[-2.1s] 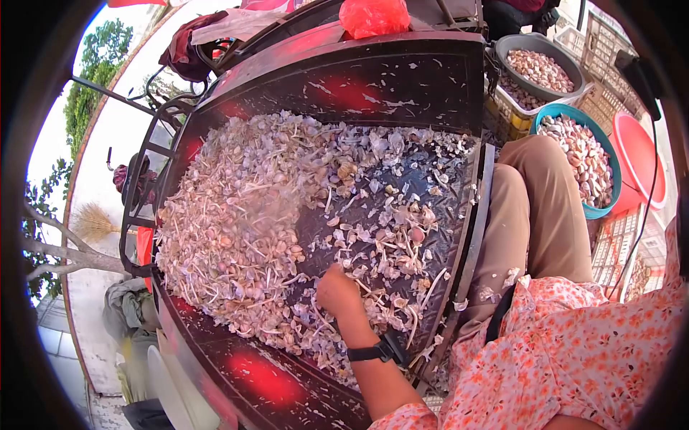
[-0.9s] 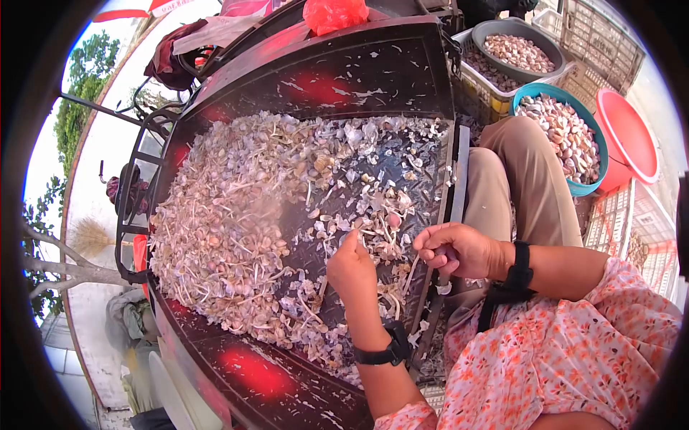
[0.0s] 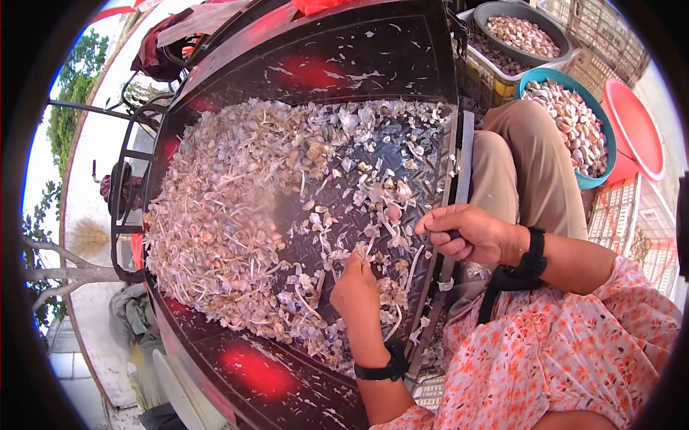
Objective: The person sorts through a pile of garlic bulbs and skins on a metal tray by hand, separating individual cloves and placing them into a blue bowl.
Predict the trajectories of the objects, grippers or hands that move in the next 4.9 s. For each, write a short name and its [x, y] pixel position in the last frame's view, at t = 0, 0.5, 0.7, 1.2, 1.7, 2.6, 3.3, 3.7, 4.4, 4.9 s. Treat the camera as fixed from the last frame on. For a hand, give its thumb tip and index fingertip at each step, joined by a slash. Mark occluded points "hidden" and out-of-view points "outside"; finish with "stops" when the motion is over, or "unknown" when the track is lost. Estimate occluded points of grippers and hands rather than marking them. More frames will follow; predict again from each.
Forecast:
garlic piece with loose papery skin: hidden [361, 242] [364, 234] [378, 248] [404, 252] [419, 253] [421, 255] [431, 243] hidden hidden
left hand: [361, 264]/[356, 256] [352, 256]/[349, 246] [358, 243]/[363, 227] [376, 252]/[372, 246] [394, 261]/[382, 246] [371, 265]/[378, 254] [416, 267]/[409, 249] [418, 262]/[415, 245] [523, 201]/[513, 171] [389, 259]/[383, 249]
right hand: [428, 223]/[420, 231] [414, 235]/[404, 241] [414, 238]/[405, 242] [402, 244]/[396, 245] [408, 265]/[406, 258] [419, 260]/[415, 269] [423, 260]/[422, 273] [435, 248]/[431, 262] [590, 114]/[586, 128] unknown

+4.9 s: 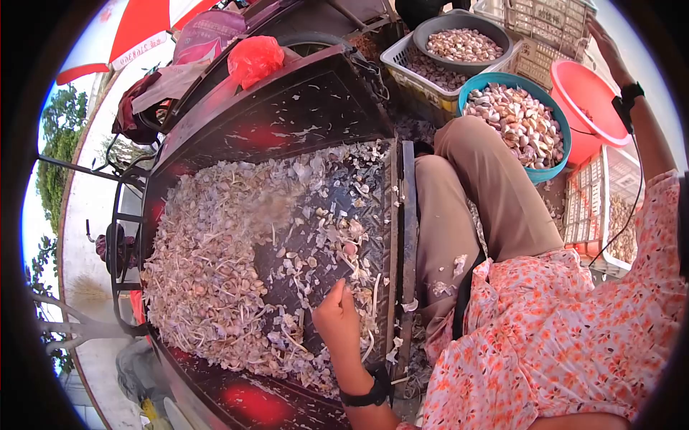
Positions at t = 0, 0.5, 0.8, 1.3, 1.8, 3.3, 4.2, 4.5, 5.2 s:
pink garlic clove: [350, 248] [344, 250] [363, 261] [381, 274] [429, 232] hidden hidden hidden hidden
left hand: [347, 292]/[342, 283] [347, 255]/[341, 246] [365, 266]/[357, 252] [358, 283]/[361, 275] [313, 297]/[311, 290] [364, 265]/[348, 242] [379, 342]/[369, 334] [338, 344]/[336, 341] [395, 328]/[386, 315]
right hand: [593, 16]/[589, 5] [462, 174]/[447, 163] [385, 265]/[365, 254] [386, 279]/[369, 271] [432, 234]/[415, 231] [380, 236]/[373, 241] [500, 164]/[486, 159] [625, 160]/[617, 149] [443, 278]/[433, 291]

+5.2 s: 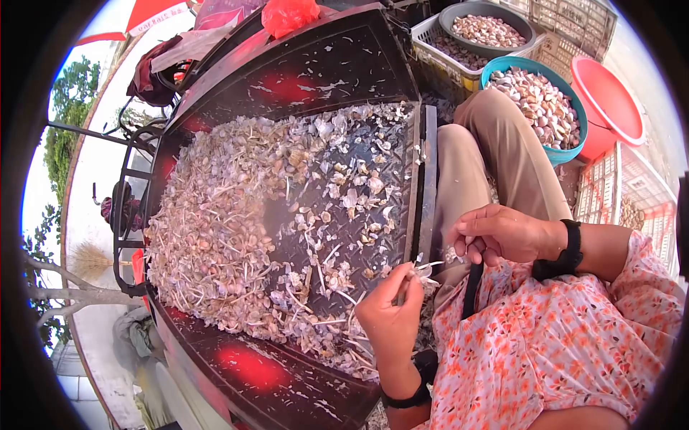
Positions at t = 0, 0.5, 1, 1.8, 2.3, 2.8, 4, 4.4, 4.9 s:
pale pink garlic clove: hidden hidden hidden hidden hidden [308, 274] hidden hidden [375, 280]
left hand: [412, 278]/[404, 264] [425, 385]/[420, 377] [422, 365]/[411, 356] [396, 279]/[372, 261] [284, 299]/[283, 296] [307, 275]/[303, 272] [374, 296]/[365, 281] [377, 298]/[372, 280] [386, 299]/[366, 282]
right hand: [464, 227]/[453, 242] [441, 247]/[420, 248] [474, 216]/[457, 221] [535, 197]/[525, 199] [522, 204]/[512, 205] [468, 208]/[456, 215] [409, 414]/[366, 403] [439, 412]/[400, 420] [374, 290]/[363, 286]

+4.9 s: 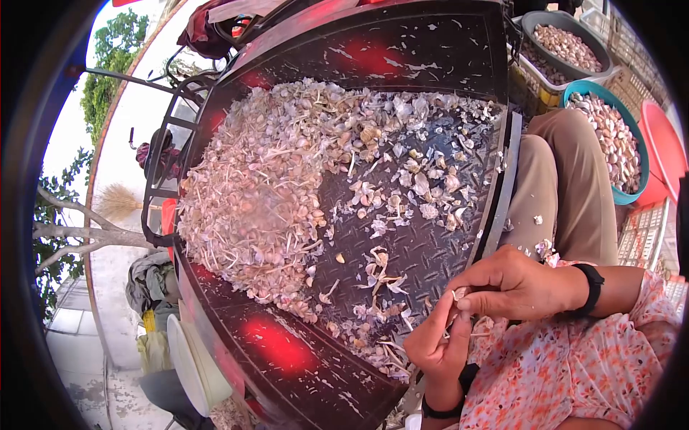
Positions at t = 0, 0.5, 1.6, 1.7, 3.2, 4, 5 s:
pale pink garlic clove: [460, 293] [465, 278] [576, 169] hidden hidden hidden hidden
small cream garlic clove: hidden hidden hidden hidden [394, 295] [529, 241] [447, 223]
left hand: [460, 312]/[446, 291] [464, 284]/[456, 266] [496, 231]/[484, 213] [416, 257]/[405, 247] [393, 302]/[389, 285] outside [443, 233]/[437, 214]
right hand: [467, 308]/[450, 299] [465, 285]/[453, 290] [579, 164]/[576, 174] [609, 139]/[606, 147] [629, 109]/[625, 102] [535, 233]/[522, 240] [449, 224]/[448, 230]

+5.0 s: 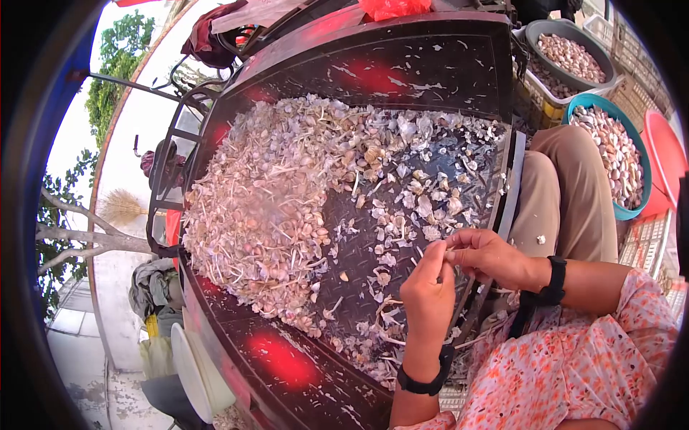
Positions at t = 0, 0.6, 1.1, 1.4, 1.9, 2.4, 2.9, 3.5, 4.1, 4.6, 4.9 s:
plump white garlic clove: hidden hidden hidden hidden hidden hidden [384, 242] [402, 264] [421, 288] [422, 282] [434, 272]
left hand: [444, 260]/[439, 242] [310, 241]/[299, 233] [351, 236]/[346, 224] [359, 209]/[355, 204] [351, 210]/[349, 204] [351, 203]/[351, 195] [377, 247]/[372, 236] [422, 265]/[423, 257] [394, 272]/[410, 257] [430, 288]/[416, 266] [436, 276]/[430, 262]
right hand: [450, 252]/[449, 257] [473, 340]/[440, 357] [531, 425]/outside [557, 423]/outside [476, 242]/[464, 259] [460, 233]/[449, 234] [391, 234]/[388, 244] [423, 299]/[429, 297] [428, 309]/[422, 299] [425, 284]/[414, 281] [432, 279]/[434, 274]

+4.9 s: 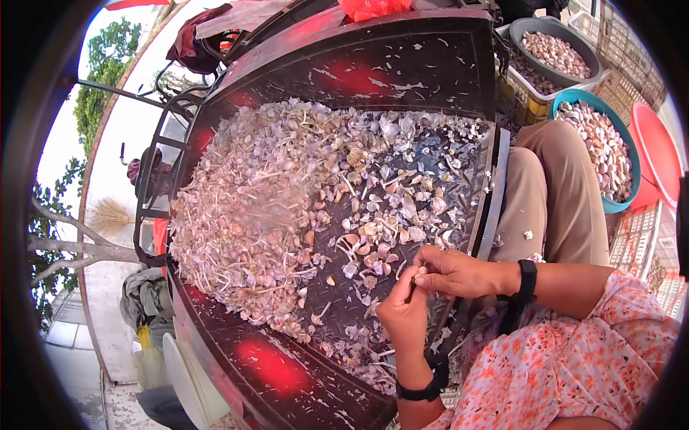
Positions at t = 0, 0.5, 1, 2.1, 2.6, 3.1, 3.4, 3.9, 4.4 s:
plump white garlic clove: [420, 274] [426, 265] [448, 247] hidden hidden [447, 265] [457, 257] [451, 283] hidden
yellowish garlic clove: hidden hidden hidden [409, 275] [420, 268] [432, 261] [427, 269] [418, 285] hidden
left hand: [423, 277]/[416, 264] [423, 279]/[414, 259] [360, 245]/[354, 239] [408, 272]/[405, 270] [400, 288]/[400, 282] [370, 245]/[362, 252] [378, 259]/[365, 258] [395, 278]/[391, 265] [389, 285]/[388, 278]
right hand: [418, 281]/[420, 276] [420, 262]/[417, 269] [437, 226]/[430, 241] [415, 283]/[416, 276] [425, 262]/[420, 259] [425, 246]/[422, 258] [432, 241]/[435, 251] [426, 275]/[415, 283] outside

